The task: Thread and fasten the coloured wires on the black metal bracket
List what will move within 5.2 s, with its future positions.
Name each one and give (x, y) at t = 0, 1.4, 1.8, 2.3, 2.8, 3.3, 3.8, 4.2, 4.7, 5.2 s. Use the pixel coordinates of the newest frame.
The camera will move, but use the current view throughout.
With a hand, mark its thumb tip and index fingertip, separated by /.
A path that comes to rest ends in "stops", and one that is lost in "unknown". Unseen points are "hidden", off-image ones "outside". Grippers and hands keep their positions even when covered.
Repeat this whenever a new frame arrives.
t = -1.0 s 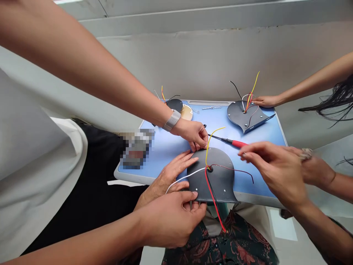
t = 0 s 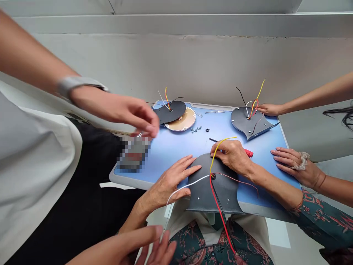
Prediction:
red-handled screwdriver: (236, 149) (236, 149) (236, 149) (236, 149) (240, 149) (243, 150) (241, 151) (237, 152) (217, 139) (213, 136)
right hand: (213, 153)/(211, 156) (212, 153)/(212, 155) (209, 153)/(213, 155) (215, 153)/(214, 155) (243, 152)/(242, 152) (253, 150)/(246, 152) (249, 151)/(243, 155) (246, 151)/(244, 158) (221, 139)/(223, 139) (209, 138)/(210, 131)

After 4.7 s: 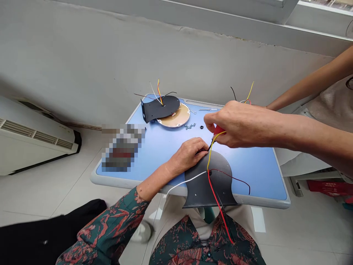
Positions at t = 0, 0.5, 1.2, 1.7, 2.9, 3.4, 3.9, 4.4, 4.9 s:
red-handled screwdriver: (216, 135) (216, 132) (223, 130) (222, 131) (226, 136) (230, 136) (229, 135) (225, 138) (224, 140)
left hand: (206, 150)/(207, 153) (211, 148)/(207, 153) (211, 146)/(208, 151) (208, 147)/(208, 152) (209, 147)/(209, 152) (209, 147)/(209, 152) (206, 147)/(209, 151) (212, 144)/(210, 150) (210, 145)/(211, 149)
right hand: (218, 135)/(221, 135) (208, 134)/(209, 128) (209, 124)/(212, 121) (214, 118)/(212, 116) (219, 123)/(225, 127) (217, 118)/(226, 124) (228, 124)/(227, 129) (218, 125)/(220, 126) (210, 127)/(220, 129)

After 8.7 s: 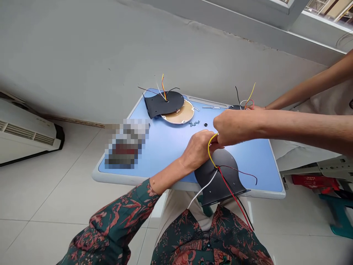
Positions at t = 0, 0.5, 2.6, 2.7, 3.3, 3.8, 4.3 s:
red-handled screwdriver: (217, 138) (222, 131) hidden hidden (230, 136) (225, 135) (227, 135)
right hand: (218, 141)/(226, 143) (217, 128)/(230, 130) unknown

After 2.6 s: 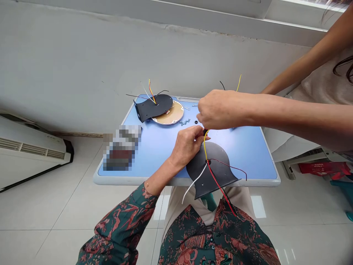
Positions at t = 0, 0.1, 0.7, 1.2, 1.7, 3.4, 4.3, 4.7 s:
red-handled screwdriver: hidden hidden (209, 128) (206, 127) (205, 127) hidden (205, 135) (207, 134)
left hand: (206, 134)/(203, 139) (206, 135)/(203, 140) (205, 136)/(207, 142) (203, 137)/(206, 143) (204, 138)/(205, 142) (203, 136)/(202, 140) (200, 153)/(199, 146) (199, 153)/(198, 144)

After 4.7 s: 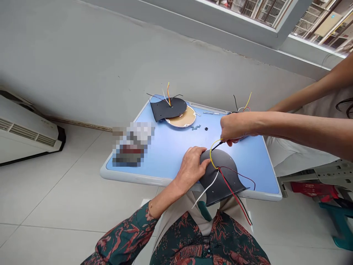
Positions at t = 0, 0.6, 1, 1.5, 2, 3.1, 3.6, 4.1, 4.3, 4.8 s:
red-handled screwdriver: (222, 142) (235, 140) (244, 165) (240, 164) (239, 166) (239, 145) (233, 146) (225, 142) (221, 141) (214, 143)
left hand: (208, 159)/(207, 150) (204, 167)/(205, 152) (206, 187)/(207, 153) (206, 190)/(207, 151) (206, 192)/(210, 154) (204, 164)/(210, 152) (205, 164)/(212, 152) (206, 165)/(212, 153) (206, 165)/(212, 152) (207, 153)/(209, 147)
right hand: (226, 140)/(231, 146) (240, 141)/(250, 148) (237, 169)/(242, 176) (231, 172)/(239, 180) (229, 174)/(236, 179) (240, 146)/(236, 147) (236, 145)/(234, 149) (233, 141)/(235, 145) (213, 129)/(222, 134) (204, 131)/(210, 131)

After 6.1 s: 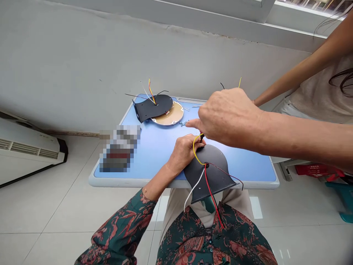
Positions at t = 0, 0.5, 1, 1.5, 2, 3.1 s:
right hand: (204, 123)/(206, 123) (196, 124)/(205, 125) unknown

